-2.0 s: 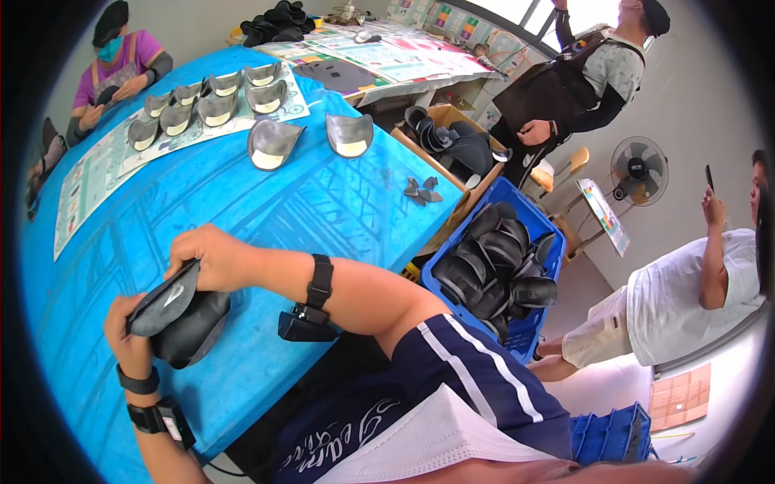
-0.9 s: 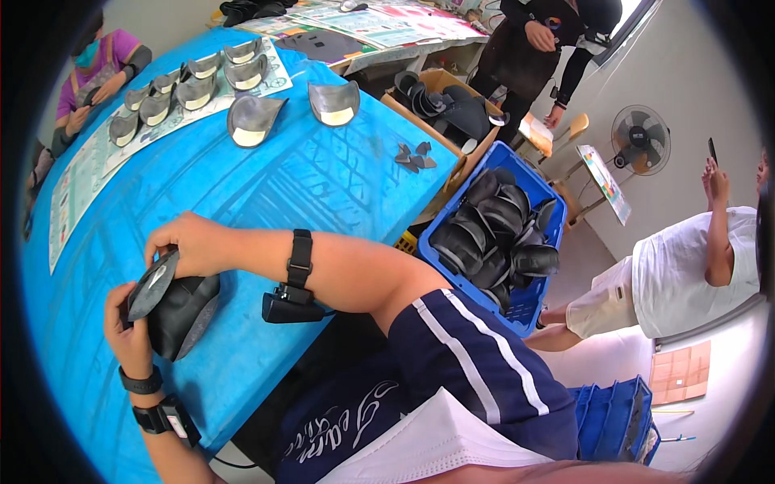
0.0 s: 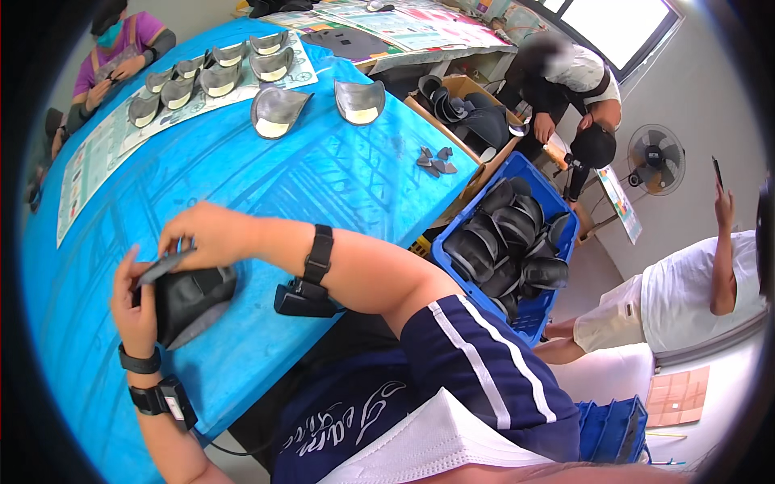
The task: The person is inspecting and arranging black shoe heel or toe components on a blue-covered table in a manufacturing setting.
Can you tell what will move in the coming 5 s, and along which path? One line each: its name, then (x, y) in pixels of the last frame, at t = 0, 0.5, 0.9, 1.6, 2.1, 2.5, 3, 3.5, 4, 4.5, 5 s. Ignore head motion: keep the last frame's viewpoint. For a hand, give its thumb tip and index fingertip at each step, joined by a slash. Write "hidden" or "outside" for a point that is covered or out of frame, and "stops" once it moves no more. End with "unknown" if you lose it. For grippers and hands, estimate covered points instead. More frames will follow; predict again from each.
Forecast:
black shoe heel piece with grey edges: (189, 298) (193, 303) (194, 299) (166, 277) (159, 257) (164, 252) (158, 240) (176, 255) (197, 282) (195, 283) (197, 289)
left hand: (144, 278)/(134, 246) (148, 288)/(149, 273) (150, 287)/(151, 268) (115, 279)/(114, 267) (114, 269)/(114, 269) (113, 254)/(107, 238) (120, 256)/(125, 256) (144, 261)/(145, 258) (177, 273)/(167, 267) stops
right hand: (175, 273)/(168, 257) (173, 275)/(171, 266) (174, 274)/(169, 268) (160, 238)/(152, 229) (168, 205)/(162, 187) (180, 211)/(182, 207) (180, 200)/(175, 187) (176, 222)/(179, 212) (193, 259)/(187, 243) (184, 248)/(178, 243) (191, 256)/(174, 246)

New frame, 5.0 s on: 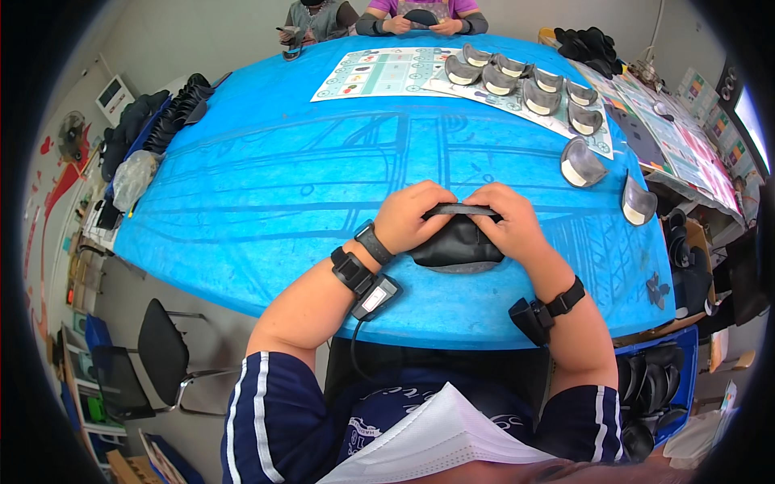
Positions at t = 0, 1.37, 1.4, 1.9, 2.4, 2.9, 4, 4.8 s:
black shoe heel piece with grey edges: (458, 238) (453, 201) (453, 201) (456, 190) (455, 186) (455, 179) (468, 190) (462, 189)
left hand: (445, 212)/(451, 201) (424, 175)/(426, 172) (422, 175)/(425, 173) (421, 171)/(418, 152) (412, 165)/(414, 157) (412, 167)/(408, 149) (427, 189)/(432, 186) (434, 186)/(435, 174)
right hand: (474, 215)/(468, 196) (495, 176)/(496, 163) (497, 172)/(499, 159) (491, 182)/(490, 172) (499, 175)/(498, 167) (501, 169)/(497, 167) (505, 171)/(508, 159) (489, 181)/(503, 160)

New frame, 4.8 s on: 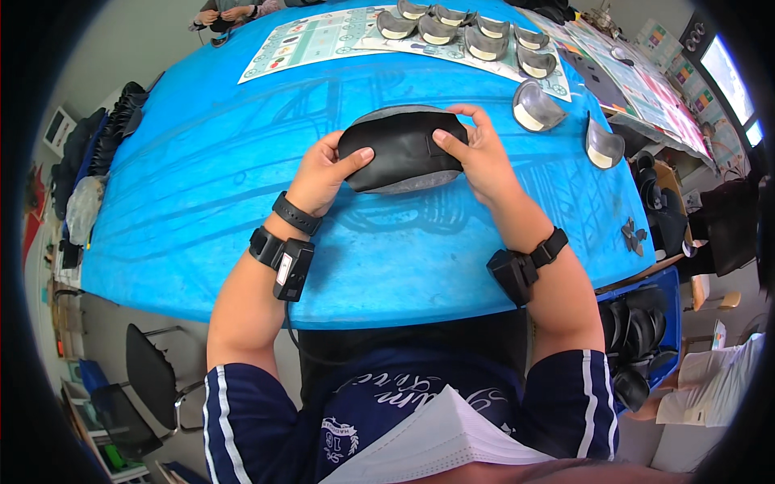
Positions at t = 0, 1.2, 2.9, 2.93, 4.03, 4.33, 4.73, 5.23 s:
black shoe heel piece with grey edges: (403, 149) (399, 174) (403, 146) (407, 142) (393, 145) (386, 142) (380, 141) (381, 165)
left hand: (370, 150)/(372, 136) (388, 172)/(377, 134) (401, 178)/(403, 134) (394, 172)/(393, 135) (344, 133)/(362, 136) (330, 132)/(349, 134) (326, 133)/(340, 138) (352, 146)/(352, 148)
right hand: (433, 135)/(447, 112) (412, 164)/(426, 136) (418, 148)/(435, 125) (426, 141)/(445, 118) (422, 137)/(433, 122) (422, 133)/(430, 123) (418, 142)/(423, 120) (404, 158)/(404, 135)

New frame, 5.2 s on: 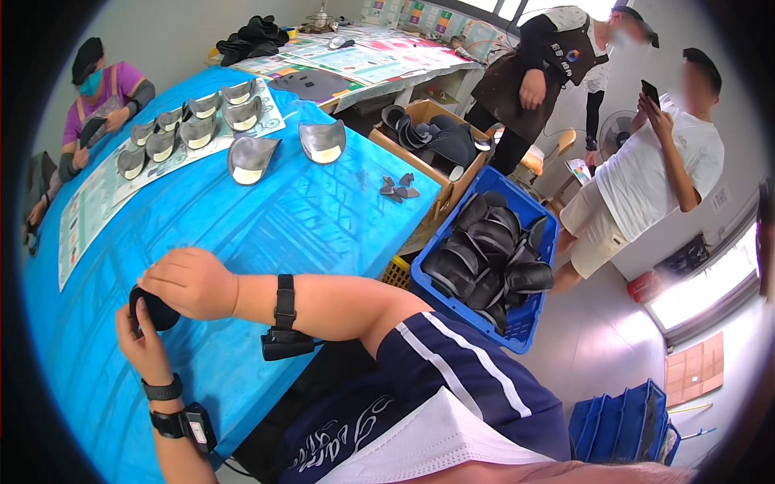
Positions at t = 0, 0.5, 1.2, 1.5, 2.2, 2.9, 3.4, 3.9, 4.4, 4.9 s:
black shoe heel piece with grey edges: (157, 306) (161, 296) (152, 296) (158, 305) (170, 304) (177, 315) (172, 311) (176, 316) (170, 313) (164, 304)
left hand: (137, 303)/(141, 304) (144, 300)/(141, 286) (146, 308)/(137, 279) (144, 309)/(139, 281) (144, 316)/(142, 281) (148, 309)/(144, 292) (145, 298)/(144, 290) (150, 301)/(151, 295) (154, 304)/(150, 289) (156, 302)/(150, 283)
right hand: (159, 293)/(145, 279) (162, 277)/(159, 268) (162, 290)/(156, 281) (162, 299)/(158, 291) (165, 292)/(164, 285) (172, 293)/(162, 290) (166, 286)/(161, 281) (166, 289)/(158, 283) (161, 285)/(158, 281) (163, 292)/(155, 290)

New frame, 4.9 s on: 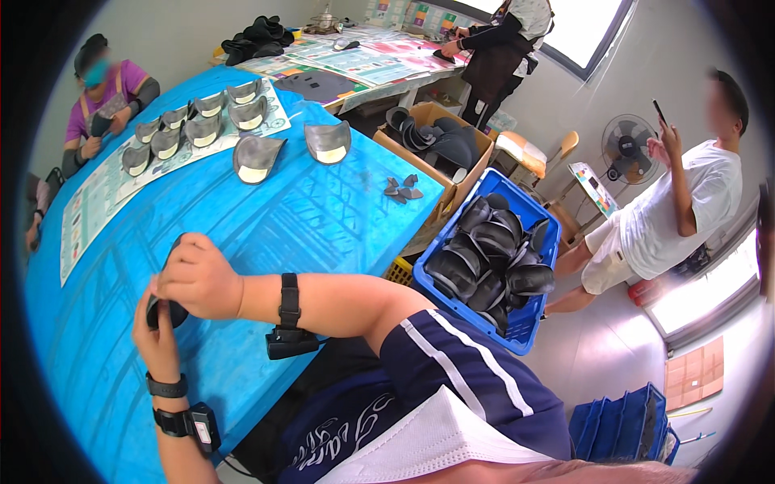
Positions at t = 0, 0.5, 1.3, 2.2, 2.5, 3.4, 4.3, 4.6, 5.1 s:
black shoe heel piece with grey edges: (167, 304) (154, 282) (174, 306) (188, 283) (190, 289) (159, 300) (155, 287) (161, 300) (145, 294)
left hand: (159, 301)/(153, 283) (148, 316)/(142, 275) (148, 312)/(147, 288) (175, 327)/(169, 320) (187, 332)/(181, 327) (163, 320)/(157, 307) (163, 314)/(157, 307) stops
right hand: (167, 293)/(159, 291) (165, 293)/(160, 292) (181, 283)/(169, 273) (193, 251)/(171, 242) (192, 257)/(171, 251) (182, 306)/(152, 282) (177, 293)/(162, 294) (176, 294)/(163, 293) (179, 290)/(169, 286)

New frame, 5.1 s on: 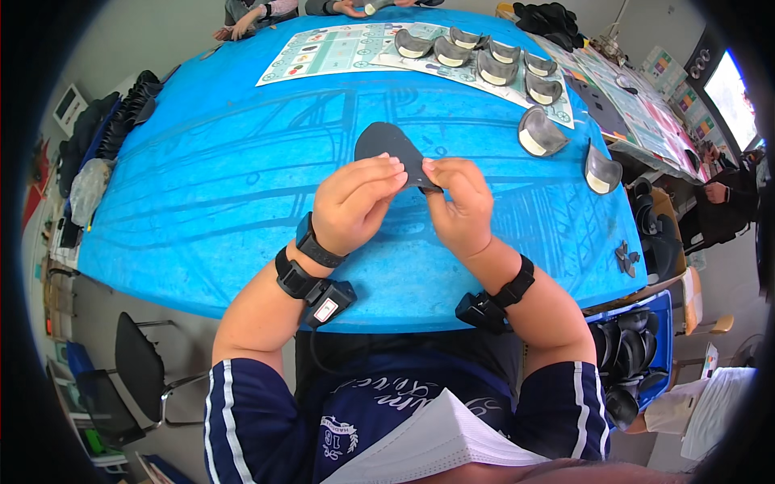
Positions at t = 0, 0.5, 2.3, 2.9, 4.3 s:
black shoe heel piece with grey edges: (395, 156) (389, 159) (676, 360) hidden hidden
left hand: (400, 185)/(401, 175) (390, 178)/(390, 169) (311, 149)/(310, 120) (312, 151)/(315, 139) (447, 93)/(442, 92)
right hand: (427, 181)/(427, 171) (426, 180)/(431, 174) (674, 367)/(668, 360) (646, 308)/(655, 306) (457, 193)/(458, 180)

